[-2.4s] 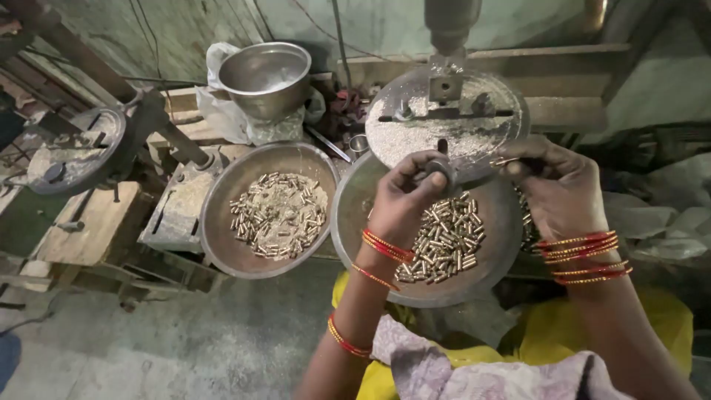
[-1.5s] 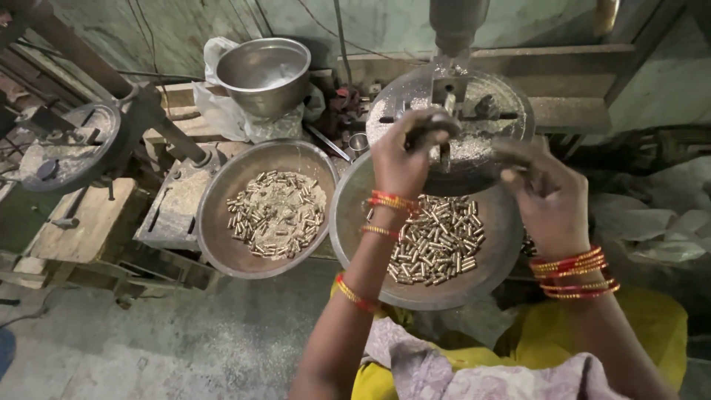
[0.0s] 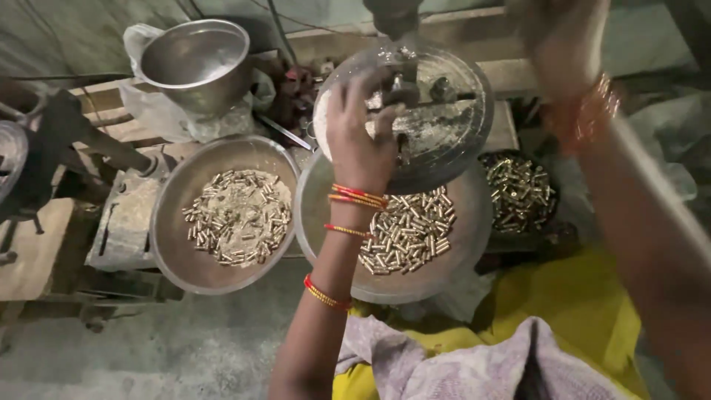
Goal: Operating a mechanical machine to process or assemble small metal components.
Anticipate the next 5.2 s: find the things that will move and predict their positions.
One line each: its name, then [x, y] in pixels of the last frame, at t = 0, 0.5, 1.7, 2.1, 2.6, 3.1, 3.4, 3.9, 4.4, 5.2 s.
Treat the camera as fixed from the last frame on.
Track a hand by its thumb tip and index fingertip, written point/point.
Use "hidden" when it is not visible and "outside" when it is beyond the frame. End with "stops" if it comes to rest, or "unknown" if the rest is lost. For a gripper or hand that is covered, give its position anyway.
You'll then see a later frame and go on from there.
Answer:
round metal holder jig: [400, 96] [407, 124] [415, 133] [403, 112] [410, 137] [388, 118] [386, 131] [391, 152] [401, 156] [399, 123]
left hand: [398, 108]/[370, 67] [397, 133]/[412, 101] [415, 136]/[413, 117] [399, 124]/[406, 99] [404, 139]/[372, 69] [389, 124]/[353, 87] [378, 144]/[391, 109] [401, 157]/[391, 128] [403, 164]/[407, 138] [388, 129]/[388, 106]

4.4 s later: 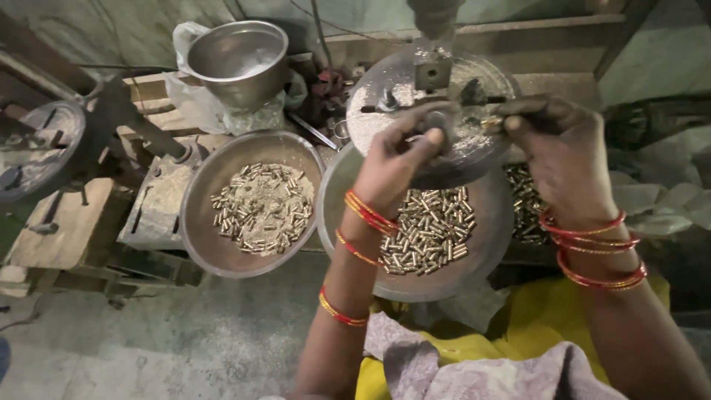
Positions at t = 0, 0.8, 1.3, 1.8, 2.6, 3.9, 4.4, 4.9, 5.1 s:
round metal holder jig: [437, 126] [436, 94] [434, 117] [420, 97] [420, 125] [435, 99] [446, 121] [420, 99] [426, 98]
left hand: [438, 134]/[443, 109] [424, 101]/[428, 76] [432, 122]/[399, 51] [419, 105]/[391, 61] [424, 132]/[418, 99] [419, 115]/[432, 86] [446, 129]/[410, 58] [416, 105]/[386, 46] [431, 105]/[430, 74]
right hand: [509, 120]/[508, 109] [554, 98]/[552, 87] unknown

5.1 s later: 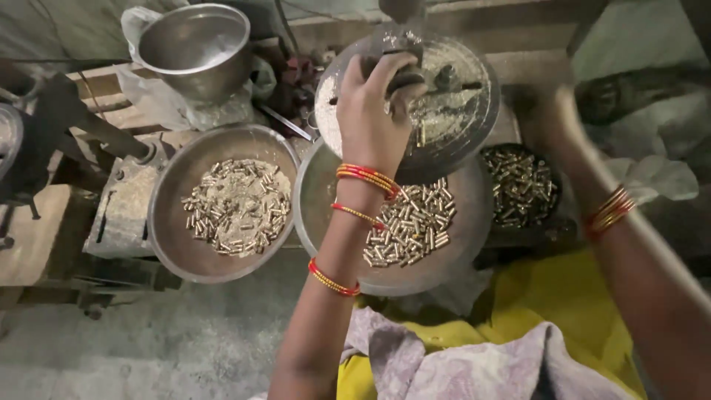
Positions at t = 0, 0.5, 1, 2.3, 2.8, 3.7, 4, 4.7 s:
round metal holder jig: [405, 81] [400, 110] [438, 130] [421, 83] [421, 109] [400, 101] [400, 113] [415, 125]
left hand: [411, 88]/[408, 56] [399, 116]/[401, 86] [440, 144]/[444, 109] [408, 95]/[411, 65] [423, 117]/[377, 46] [401, 108]/[408, 79] [404, 113]/[405, 90] [414, 132]/[416, 107]
right hand: [522, 100]/[518, 97] [513, 167]/[514, 160] [497, 110]/[500, 97] [526, 73]/[532, 66] unknown

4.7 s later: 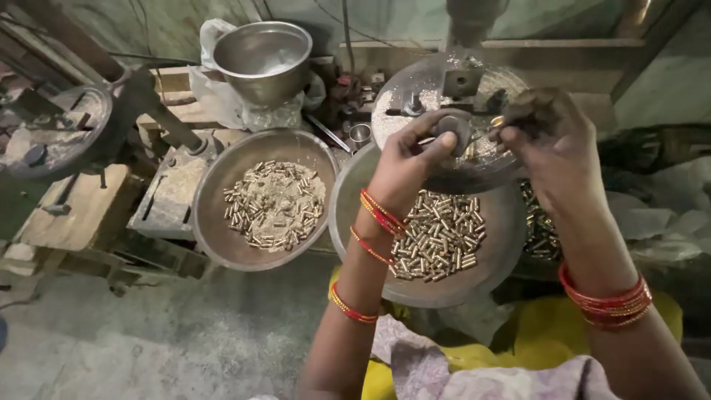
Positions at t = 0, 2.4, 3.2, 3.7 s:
round metal holder jig: [452, 132] [442, 111] [435, 135] [418, 140]
left hand: [451, 139]/[455, 117] [438, 114]/[410, 67] [445, 142]/[438, 112] [422, 143]/[420, 122]
right hand: [505, 131]/[520, 104] [569, 44]/[571, 40] [527, 218]/[524, 203] [569, 152]/[569, 142]

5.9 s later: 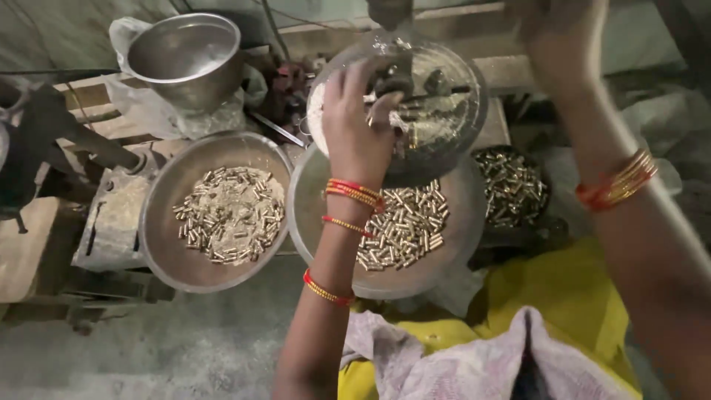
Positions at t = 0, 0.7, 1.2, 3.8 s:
round metal holder jig: [391, 89] [388, 137] [409, 138] [393, 100]
left hand: [390, 94]/[370, 53] [397, 147]/[388, 115] [407, 144]/[413, 116] [395, 108]/[349, 64]

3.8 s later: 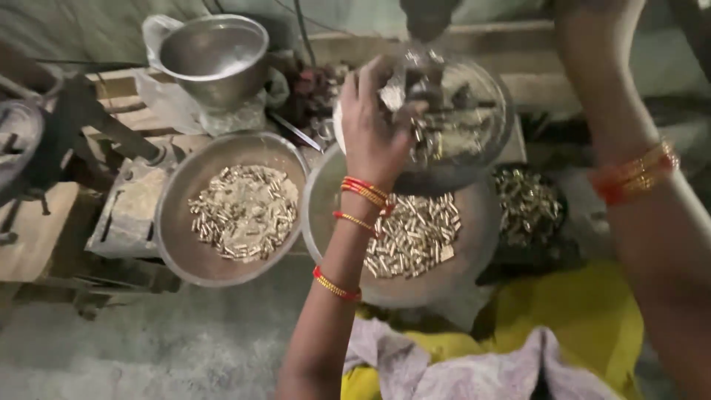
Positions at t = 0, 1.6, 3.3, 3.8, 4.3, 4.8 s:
round metal holder jig: [423, 98] [435, 134] [416, 113] [407, 121] [412, 127] [398, 182]
left hand: [424, 105]/[383, 59] [433, 141]/[445, 118] [421, 130]/[384, 63] [411, 129]/[417, 99] [418, 138]/[420, 109] [403, 187]/[396, 155]
right hand: outside [499, 133]/[485, 107] unknown

